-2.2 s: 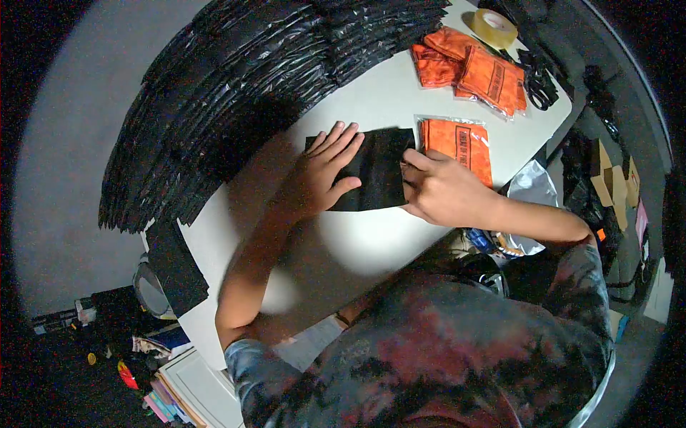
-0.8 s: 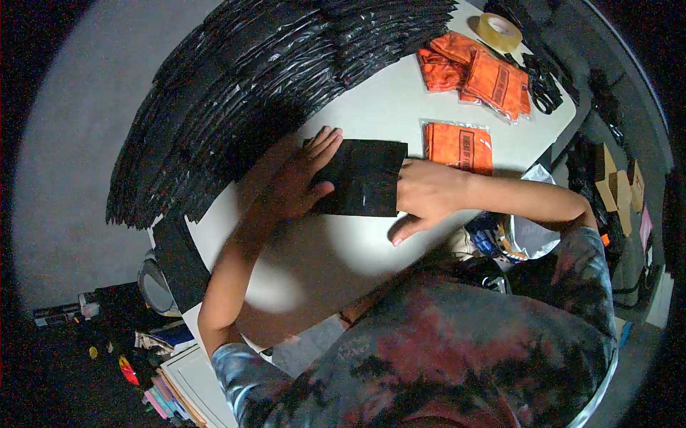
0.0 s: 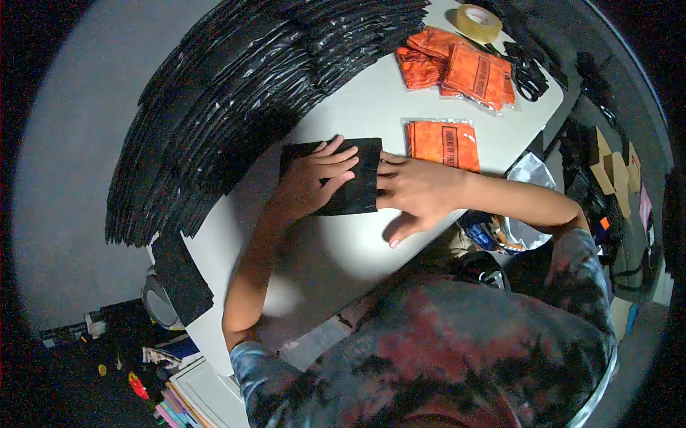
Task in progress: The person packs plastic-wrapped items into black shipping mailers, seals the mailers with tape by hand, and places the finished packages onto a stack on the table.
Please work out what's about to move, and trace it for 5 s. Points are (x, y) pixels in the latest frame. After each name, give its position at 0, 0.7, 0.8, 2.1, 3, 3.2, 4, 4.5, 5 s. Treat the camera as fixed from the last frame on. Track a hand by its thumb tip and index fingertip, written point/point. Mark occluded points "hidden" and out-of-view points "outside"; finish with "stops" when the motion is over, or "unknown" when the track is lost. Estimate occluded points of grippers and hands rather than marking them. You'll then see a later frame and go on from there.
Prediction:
plastic-wrapped orange item: (442, 149) (437, 157) (440, 157) (473, 147) (411, 159) (404, 161) (407, 166) (377, 161) (402, 166)
left hand: (351, 178)/(355, 163) (332, 161)/(334, 155) (330, 161)/(331, 154) (322, 160)/(325, 155) (330, 163)/(334, 156) (340, 165)/(344, 157) (344, 170)/(349, 163) (347, 165)/(350, 153) (353, 169)/(354, 161)
right hand: (397, 245)/(374, 204) (441, 194)/(439, 164) (459, 206)/(459, 168) (492, 163)/(494, 147) (424, 152)/(425, 121) (400, 180)/(412, 149) (410, 166)/(419, 156) (386, 185)/(394, 172) (419, 187)/(413, 143)

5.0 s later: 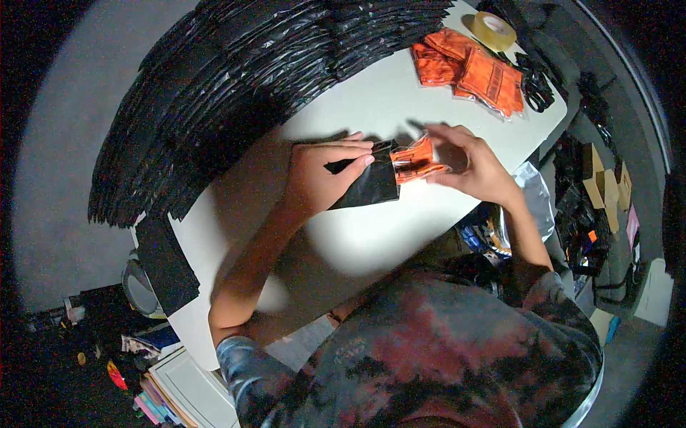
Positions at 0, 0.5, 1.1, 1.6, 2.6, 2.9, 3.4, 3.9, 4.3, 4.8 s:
black plastic mailer: (354, 179) (357, 167) (358, 168) (356, 171) (349, 150) (355, 157) (329, 113) (285, 52) (279, 66) (283, 60)
plastic-wrapped orange item: (413, 160) (403, 166) hidden hidden hidden hidden hidden outside (253, 4) (269, 26)
left hand: (366, 157)/(367, 149) (358, 146)/(362, 136) (359, 154)/(355, 127) (358, 161)/(351, 128) (335, 170)/(307, 133) (347, 166)/(326, 152) (306, 107)/(303, 125) (218, 14)/(225, 18) (230, 33)/(213, 10) (247, 49)/(239, 44)
right hand: (431, 182)/(429, 138) (402, 180)/(403, 156) (410, 192)/(396, 144) (392, 175)/(383, 159) (361, 111)/(344, 101) (358, 117)/(346, 108) (366, 98)/(363, 74) outside (299, 9)/outside (299, 17)/(293, 13)

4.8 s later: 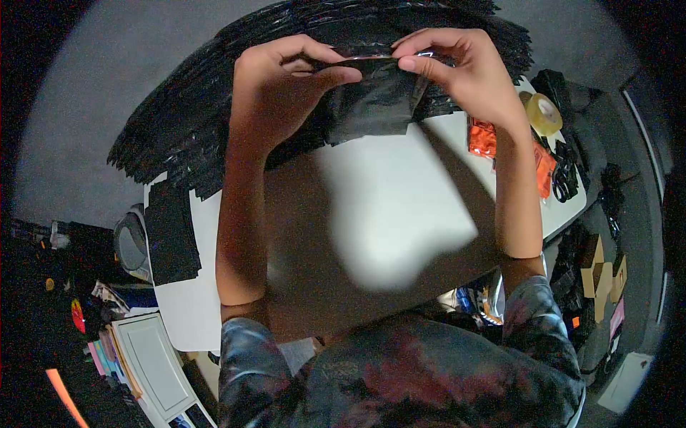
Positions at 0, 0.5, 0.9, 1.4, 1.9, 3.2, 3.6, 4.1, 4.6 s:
black plastic mailer: (373, 96) (378, 116) (370, 127) (373, 115) (370, 50) (426, 72) (440, 83) (430, 132) (436, 88)
plastic-wrapped orange item: (372, 58) (394, 66) hidden hidden hidden hidden hidden hidden hidden
left hand: (344, 70)/(337, 61) (360, 59)/(354, 56) (358, 46)/(347, 50) (384, 60)/(345, 22) (336, 29)/(306, 13) (377, 126)/(377, 96) (335, 138)/(348, 94) (394, 188)/(403, 116) (426, 117)/(413, 91)
right hand: (403, 63)/(397, 55) (395, 77)/(387, 47) (375, 92)/(381, 70) (376, 90)/(376, 61) (403, 55)/(407, 23) (459, 19)/(456, 13) (474, 50)/(471, 11) (466, 93)/(464, 60) (443, 166)/(441, 145)

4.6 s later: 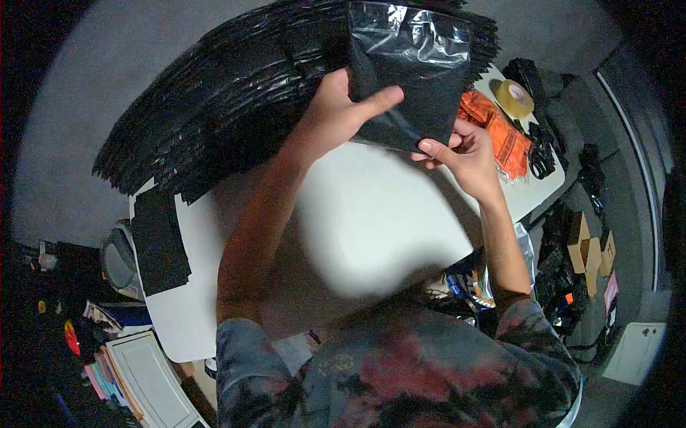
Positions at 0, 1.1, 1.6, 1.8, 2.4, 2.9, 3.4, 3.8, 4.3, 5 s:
black plastic mailer: (407, 77) (426, 130) (419, 155) (411, 166) (419, 185) (419, 185) (422, 194) (427, 187) (431, 187) (439, 186)
left hand: (400, 102)/(386, 81) (398, 122)/(394, 105) (399, 119)/(399, 110) (405, 128)/(406, 124) (393, 160)/(370, 165) (400, 159)/(391, 153) (403, 159)/(400, 150) (409, 151)/(406, 142) (408, 146)/(411, 138) (419, 168)/(415, 141)
right hand: (419, 148)/(416, 130) (461, 112)/(504, 57) (443, 136)/(443, 130) (433, 143)/(432, 132) (406, 195)/(413, 159) (406, 203)/(410, 162) (465, 179)/(463, 170) (483, 199)/(481, 197) (473, 197)/(471, 204) (465, 185)/(461, 180)

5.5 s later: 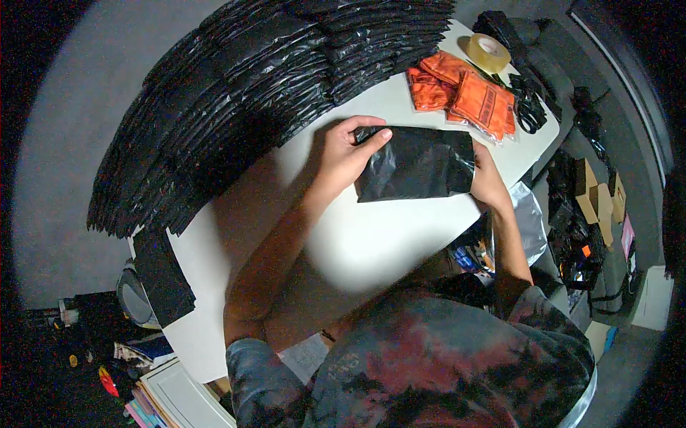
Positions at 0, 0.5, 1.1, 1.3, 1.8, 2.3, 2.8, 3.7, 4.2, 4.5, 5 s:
black plastic mailer: (415, 164) (416, 165) (421, 156) (424, 154) (417, 142) (426, 82) (422, 95) (408, 162) (409, 165) (406, 166) (402, 163)
left hand: (388, 135)/(384, 123) (393, 133)/(386, 119) (390, 132)/(386, 118) (390, 130)/(385, 111) (376, 121)/(379, 108) (335, 112)/(340, 102) (302, 103)/(322, 100) (373, 161)/(366, 120) (368, 164)/(358, 125) (370, 175)/(358, 134) (364, 172)/(344, 126)
right hand: (445, 159)/(441, 141) (444, 159)/(441, 150) (459, 142)/(453, 140) (457, 138)/(451, 135) (456, 122)/(455, 130) (473, 53)/(476, 51) (414, 58)/(422, 43) (382, 186)/(373, 139) (378, 186)/(369, 138) (377, 190)/(368, 143) (427, 127)/(427, 114)

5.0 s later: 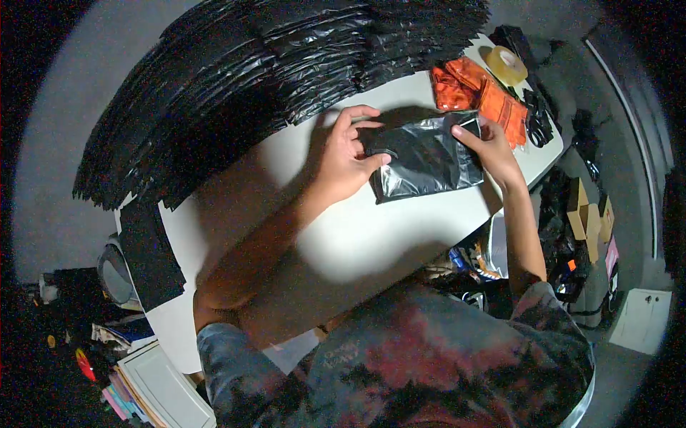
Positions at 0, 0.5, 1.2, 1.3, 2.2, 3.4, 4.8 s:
black plastic mailer: (426, 157) (418, 135) (436, 112) (447, 108) (382, 158) (394, 159) (371, 151)
left hand: (388, 161)/(374, 112) (383, 138)/(382, 122) (372, 133)/(357, 96) (382, 143)/(360, 98) (377, 156)/(362, 110) (358, 147)/(331, 142) (349, 147)/(295, 156)
right hand: (454, 127)/(453, 115) (448, 100)/(448, 105) (482, 99)/(486, 83) (487, 78)/(488, 63) (391, 164)/(399, 122) (431, 140)/(439, 145) (419, 135)/(419, 128)

